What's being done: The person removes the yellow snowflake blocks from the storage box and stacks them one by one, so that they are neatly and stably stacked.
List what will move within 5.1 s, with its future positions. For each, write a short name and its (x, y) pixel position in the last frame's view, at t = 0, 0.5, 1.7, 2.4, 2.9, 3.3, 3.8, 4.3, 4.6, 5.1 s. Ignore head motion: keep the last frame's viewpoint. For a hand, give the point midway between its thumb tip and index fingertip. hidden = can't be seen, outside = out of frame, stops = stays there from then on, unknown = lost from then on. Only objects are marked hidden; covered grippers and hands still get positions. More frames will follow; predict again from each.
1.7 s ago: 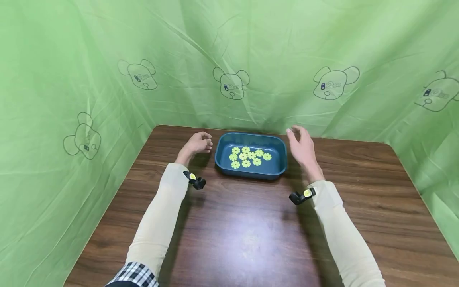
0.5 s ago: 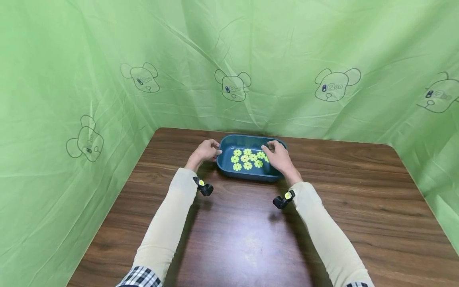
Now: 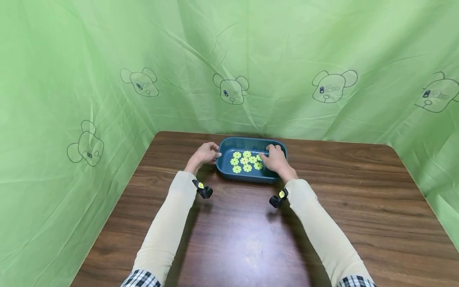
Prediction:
yellow snowflake block: hidden hidden (264, 147) (282, 143) (293, 147) (298, 155) (300, 162) (303, 164) stops
right hand: (263, 151) (268, 160) (268, 146) (287, 141) (298, 146) (303, 154) (306, 161) (309, 165) (310, 164) (311, 157)

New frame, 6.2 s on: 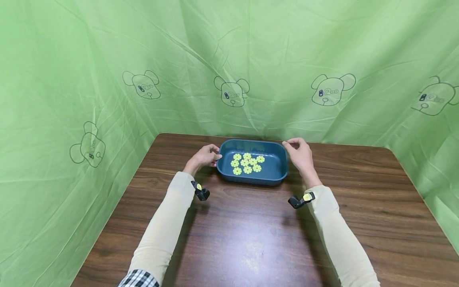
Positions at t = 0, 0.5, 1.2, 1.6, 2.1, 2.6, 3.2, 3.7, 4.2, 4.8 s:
yellow snowflake block: (257, 168) (257, 168) (257, 168) (257, 168) (256, 167) (256, 166) (255, 159) (262, 149) (273, 148) (284, 149)
right hand: (286, 142) (270, 143) (259, 153) (258, 159) (257, 167) (259, 169) (259, 159) (266, 150) (277, 148) (288, 150)

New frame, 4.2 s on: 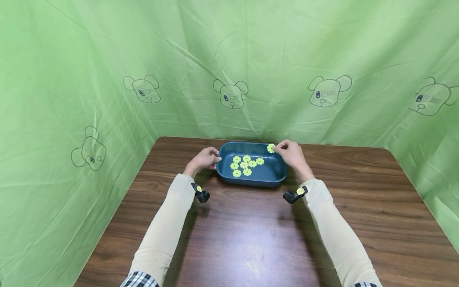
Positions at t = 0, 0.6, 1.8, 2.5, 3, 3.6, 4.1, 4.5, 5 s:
yellow snowflake block: (271, 148) (282, 149) (300, 161) (301, 167) stops
right hand: (276, 149) (286, 150) (305, 162) (308, 169) (308, 169) (310, 158) (301, 151) (289, 149) (273, 148)

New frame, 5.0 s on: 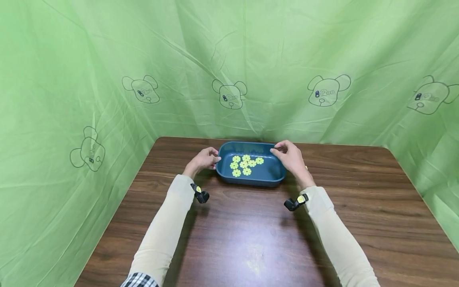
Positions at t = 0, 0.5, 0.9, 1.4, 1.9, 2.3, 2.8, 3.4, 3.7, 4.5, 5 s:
yellow snowflake block: (260, 161) (260, 161) (260, 161) (260, 161) (259, 161) (259, 161) (259, 163) (258, 154) (263, 148) (277, 145) (288, 146)
right hand: (274, 148) (263, 151) (259, 153) (259, 157) (259, 159) (260, 163) (262, 164) (262, 153) (267, 148) (282, 144) (292, 146)

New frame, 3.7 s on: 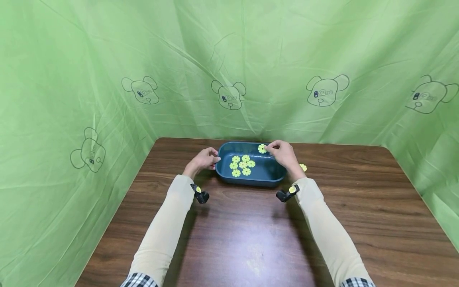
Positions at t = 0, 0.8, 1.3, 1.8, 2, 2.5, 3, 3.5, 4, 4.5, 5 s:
yellow snowflake block: (263, 148) (276, 145) (287, 146) (297, 152) (299, 156) (302, 165) stops
right hand: (266, 148) (281, 144) (291, 146) (302, 152) (305, 156) (307, 165) (310, 167) (308, 167) (310, 164) (309, 152) (296, 146)

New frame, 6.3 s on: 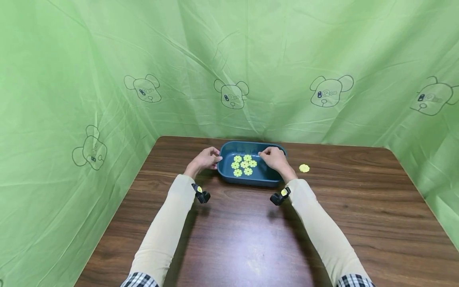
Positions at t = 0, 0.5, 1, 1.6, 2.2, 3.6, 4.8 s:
yellow snowflake block: (252, 163) (252, 163) (253, 164) (253, 165) (253, 159) (275, 150) (295, 157)
right hand: (260, 154) (255, 160) (253, 164) (256, 166) (257, 159) (279, 151) (300, 158)

